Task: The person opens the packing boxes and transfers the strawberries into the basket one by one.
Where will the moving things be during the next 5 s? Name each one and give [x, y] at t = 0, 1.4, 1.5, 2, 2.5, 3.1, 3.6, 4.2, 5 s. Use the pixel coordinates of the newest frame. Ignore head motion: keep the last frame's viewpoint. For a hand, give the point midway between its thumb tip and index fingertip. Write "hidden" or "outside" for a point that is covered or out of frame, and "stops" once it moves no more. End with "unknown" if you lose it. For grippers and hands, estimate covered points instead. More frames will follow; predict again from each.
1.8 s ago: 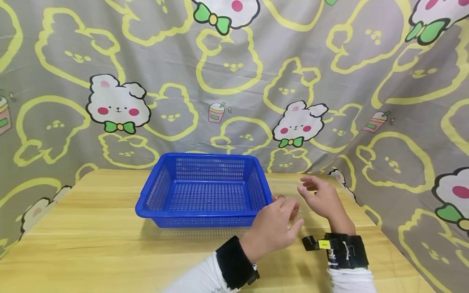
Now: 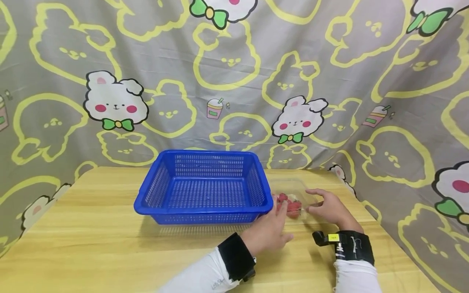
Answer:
clear plastic clamshell box: [292, 199] [301, 204] [301, 203] [301, 203] [301, 203] [301, 204] [304, 204] [308, 204] [307, 200]
left hand: [292, 219] [296, 212] [295, 212] [297, 207] [297, 205] [305, 211] [298, 204] [301, 199] [300, 191]
right hand: [308, 202] [320, 207] [319, 206] [320, 207] [320, 209] [321, 208] [323, 205] [326, 193] [333, 173]

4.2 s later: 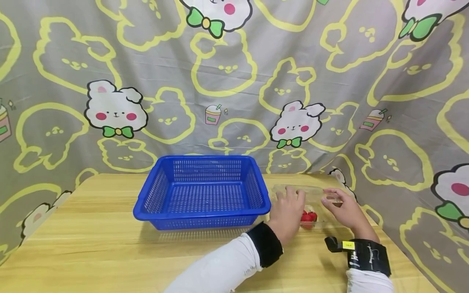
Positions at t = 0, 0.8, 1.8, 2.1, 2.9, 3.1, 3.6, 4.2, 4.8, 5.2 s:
blue plastic basket: [203, 193] [203, 193] [203, 193] [203, 193] [203, 193] [203, 193] [205, 191] [207, 195] [213, 197] [214, 198]
clear plastic clamshell box: [306, 208] [305, 204] [296, 207] stops
left hand: [299, 203] [298, 195] [274, 203] [259, 202] [174, 177] [144, 178] [144, 187] [147, 195] [152, 196] [152, 195]
right hand: [325, 196] [331, 176] [310, 185] [307, 186] [302, 196] [302, 198] [300, 205] [293, 206] [283, 205] [280, 210]

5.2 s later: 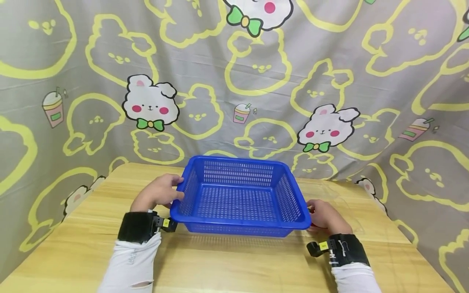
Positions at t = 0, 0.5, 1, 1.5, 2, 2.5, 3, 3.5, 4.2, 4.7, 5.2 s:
red strawberry with green leaves: hidden hidden hidden hidden [311, 210] [313, 207] [315, 206] [315, 204] [316, 202] stops
right hand: [305, 215] [308, 216] [310, 209] [308, 214] [305, 217] [309, 213] [310, 210] [310, 207] [311, 204] stops

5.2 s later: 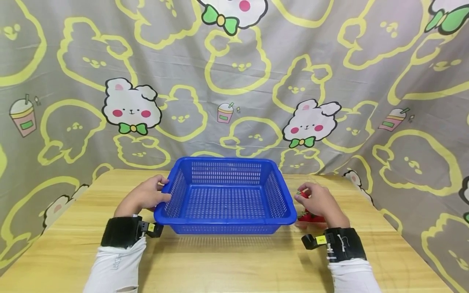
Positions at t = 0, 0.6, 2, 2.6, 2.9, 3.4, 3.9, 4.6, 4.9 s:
red strawberry with green leaves: [304, 195] [304, 193] [304, 190] [303, 190] [302, 189] [300, 188] [296, 186] [287, 187] [285, 186]
right hand: [299, 196] [299, 195] [299, 192] [298, 190] [297, 189] [295, 188] [291, 186] [285, 187] [283, 186]

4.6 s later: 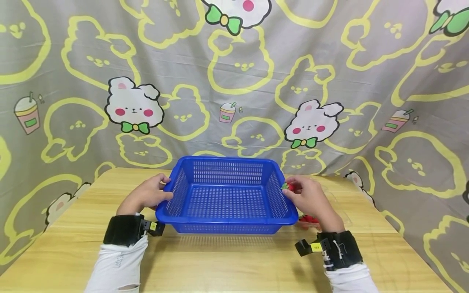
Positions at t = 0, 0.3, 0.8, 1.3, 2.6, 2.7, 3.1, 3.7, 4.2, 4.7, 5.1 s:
red strawberry with green leaves: [289, 187] [287, 187] [284, 188] [278, 191] [260, 205] stops
right hand: [287, 187] [285, 187] [281, 188] [276, 193] [283, 188] [284, 187] [291, 185] [300, 185] [306, 188] [308, 193] [309, 197]

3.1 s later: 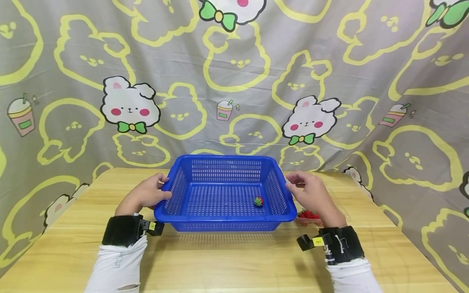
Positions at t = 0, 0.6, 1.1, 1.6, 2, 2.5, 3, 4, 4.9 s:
right hand: [289, 182] [299, 181] [305, 185] [307, 189] [308, 193] [308, 199] [307, 203] stops

